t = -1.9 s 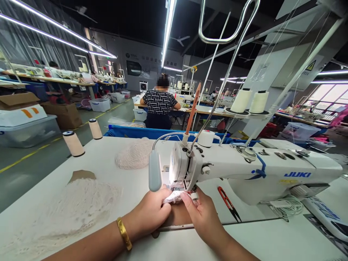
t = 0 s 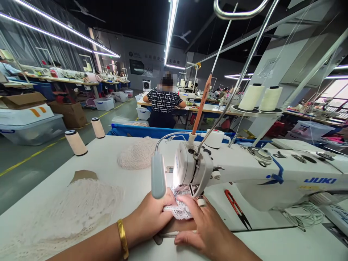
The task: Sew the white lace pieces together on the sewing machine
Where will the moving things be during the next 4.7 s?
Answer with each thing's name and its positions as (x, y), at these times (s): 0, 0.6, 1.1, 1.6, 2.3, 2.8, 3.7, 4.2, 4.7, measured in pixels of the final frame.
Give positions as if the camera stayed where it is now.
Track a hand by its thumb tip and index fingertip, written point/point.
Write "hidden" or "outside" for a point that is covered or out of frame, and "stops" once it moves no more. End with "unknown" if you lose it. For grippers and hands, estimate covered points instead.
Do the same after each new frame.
white lace piece: (179, 206) (180, 202) (180, 202) (180, 207) (177, 200) (176, 195) (174, 203) (176, 234) (178, 230)
left hand: (171, 209)/(171, 217) (172, 202)/(175, 208) (180, 208)/(174, 216) (177, 224)/(176, 235) (171, 214)/(178, 224) (174, 202)/(177, 212) (173, 212)/(165, 221) (170, 213)/(171, 223) (174, 212)/(176, 222)
right hand: (176, 219)/(178, 200) (190, 201)/(181, 204) (188, 201)/(183, 208) (182, 230)/(185, 234) (186, 217)/(180, 221) (187, 210)/(180, 210) (186, 215)/(174, 212) (192, 215)/(178, 218) unknown

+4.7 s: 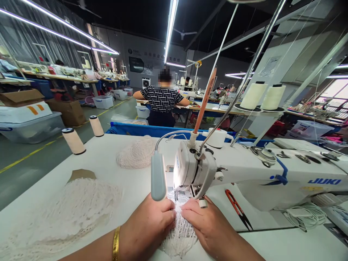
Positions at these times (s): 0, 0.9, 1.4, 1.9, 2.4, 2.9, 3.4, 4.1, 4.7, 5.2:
white lace piece: (178, 232) (178, 207) (175, 197) (172, 186) (168, 205) (147, 214) (165, 236) (175, 241) stops
left hand: (174, 213)/(176, 224) (170, 227)/(174, 238) (169, 214)/(174, 223) unknown

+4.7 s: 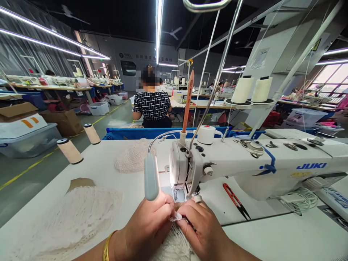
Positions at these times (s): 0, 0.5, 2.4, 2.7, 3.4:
white lace piece: (175, 239) (175, 239) (189, 246) (187, 241) (182, 229)
left hand: (169, 211)/(173, 220) (169, 211)/(175, 218) (175, 225)/(173, 232) (172, 213)/(173, 224) (171, 212)/(177, 216)

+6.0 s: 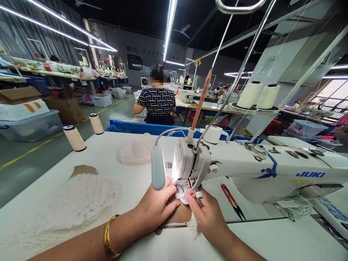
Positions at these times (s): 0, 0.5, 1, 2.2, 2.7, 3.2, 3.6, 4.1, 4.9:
white lace piece: (184, 197) (182, 200) (179, 201) (178, 197) (177, 196) (171, 192) (172, 201) (174, 203) (174, 203)
left hand: (176, 198)/(174, 201) (174, 198)/(174, 208) (174, 209)/(176, 218) (175, 196)/(173, 206) (165, 189)/(172, 185) (164, 204)/(162, 208) (171, 198)/(169, 209) (169, 205)/(170, 214) (169, 205)/(175, 213)

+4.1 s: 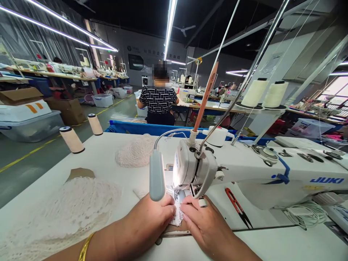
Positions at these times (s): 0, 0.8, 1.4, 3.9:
white lace piece: (175, 209) (175, 209) (171, 196) hidden
right hand: (188, 213)/(180, 215) (188, 211)/(182, 214) (189, 211)/(179, 207) unknown

